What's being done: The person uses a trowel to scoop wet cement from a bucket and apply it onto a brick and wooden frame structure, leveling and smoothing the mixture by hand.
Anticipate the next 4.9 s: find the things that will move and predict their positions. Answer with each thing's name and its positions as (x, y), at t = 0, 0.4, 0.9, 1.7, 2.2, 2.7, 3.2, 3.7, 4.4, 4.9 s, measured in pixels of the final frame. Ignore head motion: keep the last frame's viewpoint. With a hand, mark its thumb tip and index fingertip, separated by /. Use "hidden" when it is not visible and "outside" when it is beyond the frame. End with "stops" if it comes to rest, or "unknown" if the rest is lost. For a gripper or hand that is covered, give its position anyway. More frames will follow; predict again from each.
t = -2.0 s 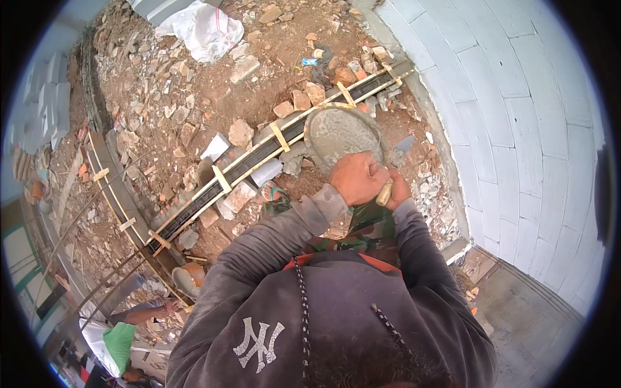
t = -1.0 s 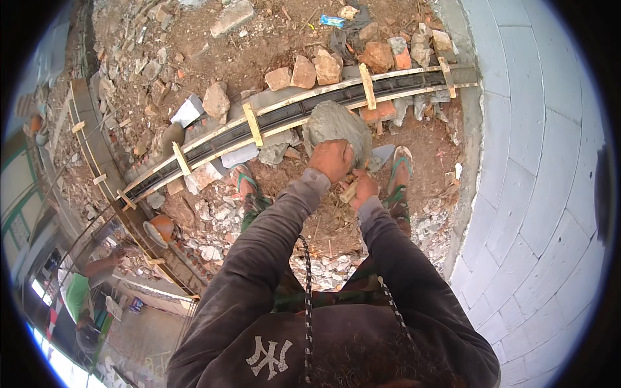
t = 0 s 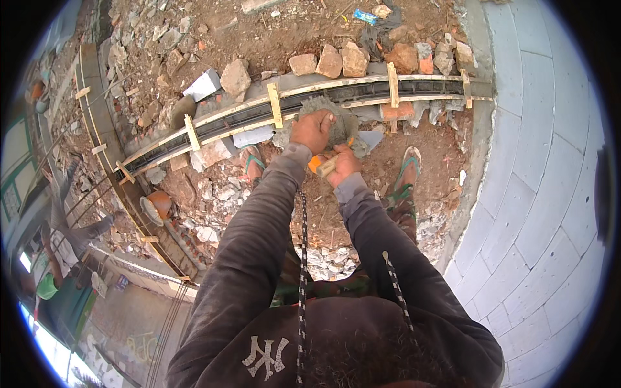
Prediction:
orange cement bucket: (328, 131) (345, 128) (397, 117) (392, 110) (390, 117) (370, 137) (344, 147) (323, 148) (310, 159) (312, 161)
wooden-handled trowel: (353, 150) (369, 148) (411, 137) (407, 127) (414, 145) (417, 151) (363, 151) (357, 151) (350, 144) (330, 173)
left hand: (330, 117)/(330, 119) (353, 115)/(352, 116) (392, 108)/(392, 113) (388, 93)/(390, 100) (375, 123)/(381, 128) (353, 150)/(349, 141) (333, 158)/(328, 128) (307, 168)/(301, 153) (302, 180)/(288, 155) (298, 180)/(288, 155)
right hand: (336, 145)/(335, 147) (355, 139)/(353, 141) (397, 125)/(394, 124) (393, 116)/(392, 117) (402, 148)/(401, 148) (427, 175)/(430, 165) (371, 158)/(372, 152) (369, 166)/(369, 159) (368, 168)/(367, 151) (338, 183)/(335, 173)

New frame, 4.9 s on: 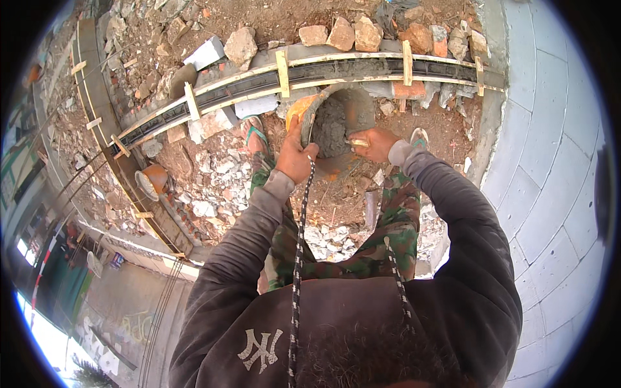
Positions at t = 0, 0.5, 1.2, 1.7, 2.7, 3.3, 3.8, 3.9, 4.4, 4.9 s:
orange cement bucket: (331, 126) (293, 123) (326, 129) (335, 120) (342, 125) (344, 118) (333, 116) (335, 121) (451, 144) (405, 125)
wooden-handled trowel: (347, 142) (329, 96) (351, 109) (345, 137) (371, 107) (362, 125) (412, 82) (417, 94) (440, 131) (406, 150)
left hand: (314, 146)/(304, 119) (280, 141)/(273, 127) (317, 161)/(306, 123) (315, 146)/(302, 120) (333, 160)/(326, 118) (325, 140)/(311, 116) (318, 136)/(304, 117) (320, 141)/(305, 120) (416, 177)/(439, 119) (374, 152)/(369, 125)
right hand: (356, 152)/(352, 142) (355, 116)/(350, 100) (374, 135)/(366, 116) (368, 148)/(362, 137) (391, 133)/(387, 117) (389, 141)/(381, 130) (427, 96)/(424, 82) (428, 116)/(425, 100) (455, 152)/(453, 137) (420, 183)/(412, 165)

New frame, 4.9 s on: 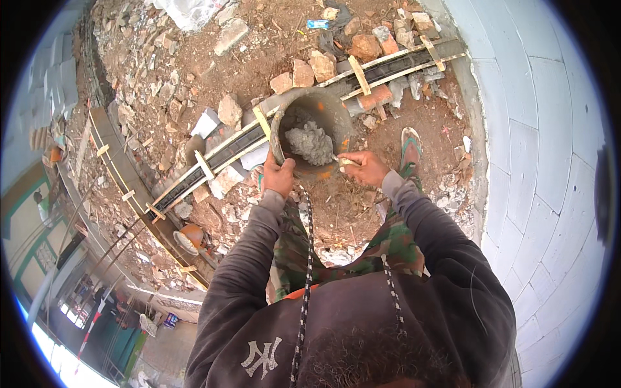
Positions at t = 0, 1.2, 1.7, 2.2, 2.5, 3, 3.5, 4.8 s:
orange cement bucket: (311, 132) (299, 174) (355, 188) (333, 128) (311, 135) (286, 163) outside (208, 234)
wooden-handled trowel: (323, 149) (324, 151) (377, 177) (364, 159) (400, 113) (403, 138) outside (327, 134)
left hand: (293, 160)/(285, 143) (278, 223)/(252, 180) (304, 244)/(287, 185) (311, 168)/(293, 136) (295, 169)/(278, 149) (274, 202)/(254, 175) outside (213, 266)/(200, 252)
right hand: (344, 170)/(339, 158) (357, 199)/(342, 170) (393, 192)/(377, 165) (393, 187)/(377, 168) (408, 125)/(400, 122) (413, 162)/(404, 149) outside (347, 151)/(333, 128)

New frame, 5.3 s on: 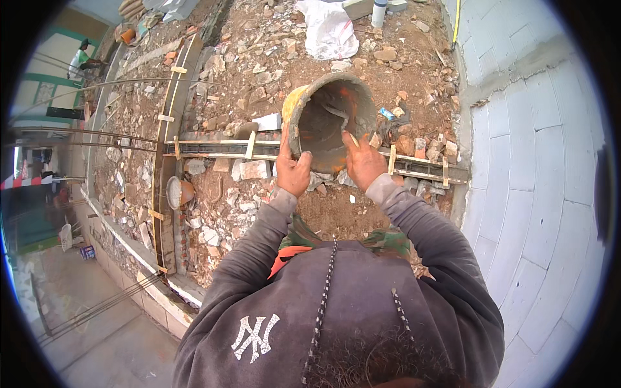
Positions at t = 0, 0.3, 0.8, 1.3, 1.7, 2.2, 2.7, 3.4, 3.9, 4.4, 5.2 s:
orange cement bucket: (330, 120) (329, 105) (334, 99) (343, 101) (362, 107) (370, 114) (297, 123) (211, 221) (109, 191) (126, 191) (126, 191)
wooden-handled trowel: (342, 118) (351, 98) (326, 108) (372, 116) (356, 118) (374, 141) (339, 129) (302, 157) (245, 140) (256, 145) (227, 244)
left hand: (303, 155)/(289, 127) (309, 149)/(293, 110) (302, 141)/(294, 120) (313, 146)/(289, 107) (333, 152)/(314, 115) (336, 158)/(333, 112) (280, 145)/(276, 139) (207, 228)/(210, 227) (103, 202)/(110, 203) (126, 239)/(134, 244) (136, 178)/(138, 187)
right hand: (352, 155)/(348, 134) (359, 142)/(355, 118) (359, 150)/(346, 121) (396, 159)/(395, 133) (374, 159)/(378, 141) (390, 142)/(379, 135) (361, 143)/(353, 136) (303, 163)/(310, 159) (246, 155)/(249, 156) (263, 177)/(267, 175) (213, 263)/(221, 262)

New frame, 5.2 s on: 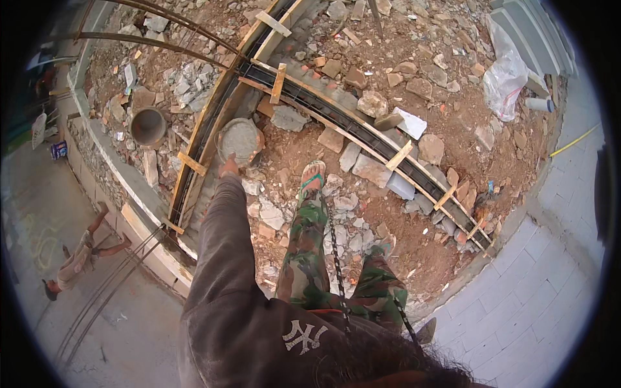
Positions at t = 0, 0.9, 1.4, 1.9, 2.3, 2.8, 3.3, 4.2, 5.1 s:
orange cement bucket: (240, 142) (284, 165) (339, 173) (325, 141) (327, 143) (341, 155) (351, 156) (371, 155) (355, 166)
wooden-handled trowel: (425, 333) (406, 213) (387, 203) (360, 167) (366, 163) (388, 169) (403, 175) (422, 182) (407, 197)
left hand: (235, 153)/(227, 165) (312, 167)/(309, 174) (378, 181)/(365, 185) (367, 135)/(358, 135) (374, 126)/(366, 125) (396, 136)/(388, 136) (412, 142)/(404, 142) (430, 150)/(423, 153) (375, 169)/(373, 171)
right hand: (407, 346)/(411, 344) (393, 227)/(392, 225) (371, 203)/(371, 202) (349, 157)/(346, 159) (359, 152)/(354, 155) (381, 158)/(375, 161) (401, 161)/(396, 160) (419, 169)/(413, 168) (398, 192)/(394, 193)

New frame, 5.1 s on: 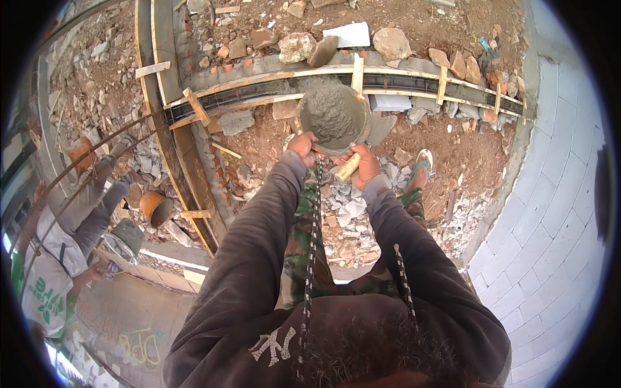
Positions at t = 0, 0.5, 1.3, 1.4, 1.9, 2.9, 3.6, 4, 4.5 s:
orange cement bucket: (333, 118) (307, 173) (399, 167) (394, 157) (379, 131) (418, 139) (402, 150) (543, 254) (559, 343)
wooden-handled trowel: (371, 144) (359, 130) (409, 160) (411, 148) (424, 96) (425, 148) (454, 130) (553, 212) (541, 250)
left hand: (314, 135)/(317, 136) (301, 191)/(281, 169) (379, 185)/(365, 163) (377, 176)/(366, 159) (369, 150)/(357, 138) (404, 163)/(389, 143) (398, 180)/(375, 161) (506, 296)/(509, 293) unknown
right hand: (353, 147)/(352, 148) (400, 155)/(392, 137) (428, 166)/(422, 159) (433, 159)/(426, 152) (425, 106)/(424, 96) (444, 156)/(436, 155) (464, 156)/(463, 141) (544, 245)/(548, 225) (547, 257)/(544, 245)

